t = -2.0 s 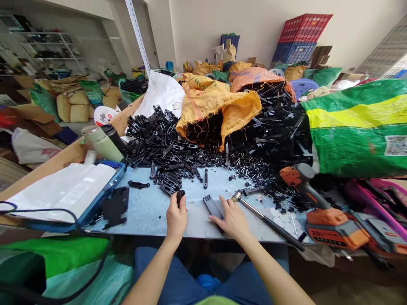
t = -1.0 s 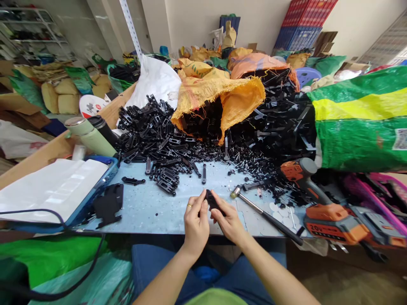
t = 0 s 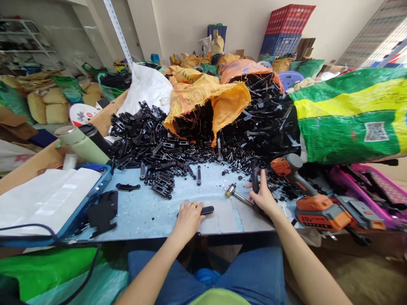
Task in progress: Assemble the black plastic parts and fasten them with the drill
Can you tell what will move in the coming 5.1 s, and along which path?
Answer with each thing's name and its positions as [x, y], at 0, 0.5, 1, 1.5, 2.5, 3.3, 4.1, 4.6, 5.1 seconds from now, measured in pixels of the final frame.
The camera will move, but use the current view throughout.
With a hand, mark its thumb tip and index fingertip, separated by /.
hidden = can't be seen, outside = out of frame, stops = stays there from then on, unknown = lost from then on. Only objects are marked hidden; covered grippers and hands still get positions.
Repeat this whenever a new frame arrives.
small hammer with black handle: [256, 208] [256, 208] [256, 208] [259, 207] [273, 207] stops
flat black plastic bar: [200, 211] [196, 213] [194, 216] [211, 213] [211, 213] [203, 212] [208, 214] [219, 263] [198, 190]
forked black plastic arm: [256, 180] [228, 217] [224, 219] [231, 220] [231, 220] [234, 220] [227, 216] [236, 266] hidden
left hand: [202, 213]/[205, 204] [213, 219]/[212, 207] [217, 226]/[211, 213] [224, 197]/[222, 186] [231, 179]/[232, 181] [189, 212]/[191, 207] [215, 225]/[216, 206] [202, 256]/[220, 260] [212, 195]/[205, 182]
right hand: [249, 191]/[259, 174] [229, 223]/[230, 217] [228, 222]/[232, 217] [248, 204]/[245, 201] [227, 198]/[228, 200] [223, 220]/[217, 212] [227, 223]/[221, 208] [238, 247]/[224, 253] [201, 149]/[201, 146]

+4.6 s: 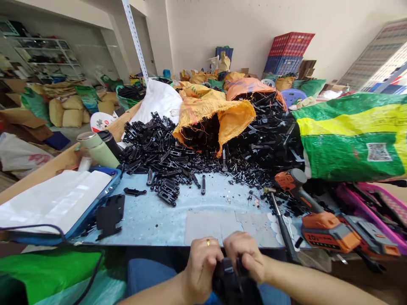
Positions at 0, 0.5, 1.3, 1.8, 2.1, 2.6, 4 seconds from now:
flat black plastic bar: [224, 273] [202, 200] [202, 185] stops
flat black plastic bar: hidden hidden [216, 210] [208, 232] [214, 217] [215, 218] [196, 221]
short black plastic link: [135, 191] [135, 191] [130, 189] [180, 207] [198, 210] [204, 206] hidden
left hand: [210, 262]/[225, 271] [216, 205]/[209, 191] [141, 186]/[135, 184] [182, 205]/[182, 198] [198, 211]/[199, 201] [203, 207]/[205, 196] [208, 222]/[211, 213]
right hand: [243, 257]/[229, 265] [207, 159]/[207, 156] [226, 218]/[226, 211] [204, 237]/[201, 220] [210, 206]/[205, 198] [211, 214]/[208, 197] [229, 188]/[230, 185]

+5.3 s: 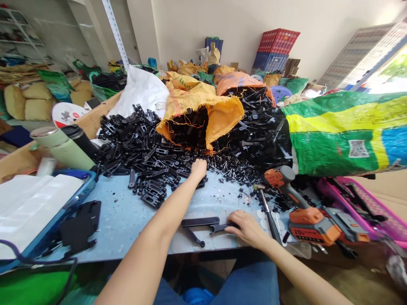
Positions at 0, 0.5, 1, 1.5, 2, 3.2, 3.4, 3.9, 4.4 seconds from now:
flat black plastic bar: [200, 222] [200, 222] [200, 221] [201, 221] [211, 237] [188, 192] stops
short black plastic link: [194, 236] [194, 236] [194, 236] [195, 237] [207, 243] hidden hidden hidden hidden
forked black plastic arm: [228, 227] [231, 225] [224, 225] [232, 225] [229, 244] hidden hidden hidden hidden
flat black plastic bar: hidden hidden hidden hidden hidden [206, 182] [212, 206] [219, 224] [209, 221]
short black plastic link: hidden hidden hidden hidden hidden [128, 177] [124, 181] [187, 220] [188, 220]
left hand: [207, 164]/[206, 162] [198, 174]/[199, 172] [182, 218]/[185, 215] [186, 226]/[190, 216] [209, 230]/[203, 234] [133, 178]/[125, 178] [129, 182]/[122, 179] [188, 225]/[192, 218] [192, 219]/[195, 208]
right hand: [228, 224]/[228, 220] [220, 196]/[220, 195] [219, 217]/[222, 220] [217, 222]/[217, 222] [233, 239]/[238, 236] [216, 185]/[221, 190] [219, 221]/[213, 207] [222, 227]/[227, 205] [207, 226]/[201, 213]

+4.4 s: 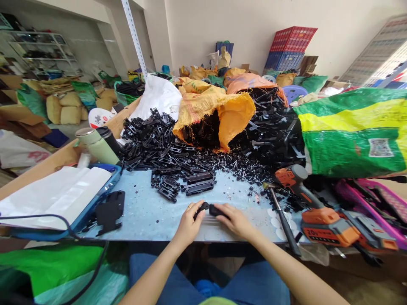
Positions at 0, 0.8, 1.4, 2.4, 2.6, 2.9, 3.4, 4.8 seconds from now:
flat black plastic bar: [220, 213] [215, 214] [211, 216] [206, 217] [206, 216] [211, 216] [211, 216] [213, 221]
short black plastic link: [201, 209] hidden hidden hidden hidden hidden [206, 230] [212, 229]
forked black plastic arm: hidden hidden [249, 161] [239, 221] [239, 220] [247, 222] [247, 222] [235, 225]
right hand: [217, 217]/[212, 206] [220, 195]/[216, 186] [244, 163]/[244, 162] [235, 229]/[239, 225] [236, 228]/[239, 223] [256, 197]/[254, 195] [237, 205]/[237, 206] [235, 231]/[228, 218]

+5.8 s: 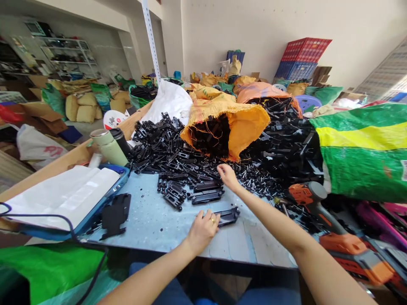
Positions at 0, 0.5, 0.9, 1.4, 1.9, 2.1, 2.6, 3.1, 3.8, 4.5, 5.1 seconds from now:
flat black plastic bar: [223, 217] [213, 202] stops
flat black plastic bar: hidden [220, 161] [223, 234] [224, 226] [227, 233] [225, 233] [221, 234] [215, 232] [207, 238] [207, 235] [223, 234]
short black plastic link: hidden hidden [159, 182] [207, 214] [217, 220] [219, 219] [222, 231] [225, 245] stops
forked black plastic arm: hidden hidden hidden hidden hidden hidden hidden [230, 221] [236, 246] [234, 243] [254, 246]
left hand: [218, 224]/[218, 212] [172, 180]/[166, 176] [165, 181]/[157, 180] [206, 212]/[209, 204] [215, 218]/[218, 206] [215, 216]/[218, 205] [215, 240]/[225, 227] [210, 206]/[210, 200] [232, 254]/[227, 233] [229, 254]/[226, 237] [240, 179]/[236, 175]
right hand: [217, 168]/[217, 169] [224, 169]/[227, 167] [237, 246]/[231, 232] [223, 211]/[216, 203] [224, 223]/[220, 206] [221, 225]/[219, 206] [266, 158]/[268, 152] [247, 227]/[244, 221] [240, 251]/[243, 246] [242, 248]/[244, 243] [262, 207]/[261, 204]

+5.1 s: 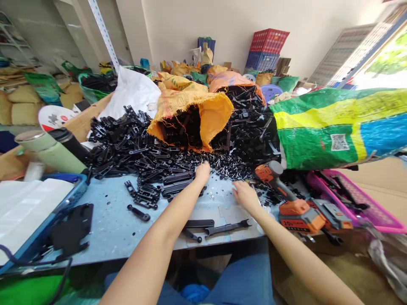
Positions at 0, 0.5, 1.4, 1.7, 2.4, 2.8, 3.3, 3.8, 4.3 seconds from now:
flat black plastic bar: [189, 194] [189, 194] [189, 194] [189, 194] [189, 194] [182, 198] [176, 194] stops
flat black plastic bar: [199, 224] [199, 224] [199, 224] [196, 224] [218, 275] [186, 217] [182, 201] [180, 205] [180, 205]
forked black plastic arm: [228, 227] [228, 227] [222, 229] [224, 227] [237, 277] hidden hidden hidden hidden
flat black plastic bar: hidden hidden hidden hidden hidden hidden hidden [187, 143] [200, 227]
left hand: [214, 168]/[210, 165] [175, 216]/[176, 210] [199, 233]/[201, 220] [211, 239]/[208, 219] [190, 273]/[213, 260] [196, 231]/[194, 212] [184, 208]/[188, 199] [123, 189]/[116, 191] [126, 191]/[119, 192]
right hand: [234, 191]/[233, 189] [233, 192]/[231, 188] [217, 220]/[214, 222] [215, 227]/[209, 225] [223, 239]/[203, 236] [184, 202]/[179, 183] [183, 158]/[185, 151] [189, 150]/[193, 145] [217, 231]/[210, 220]

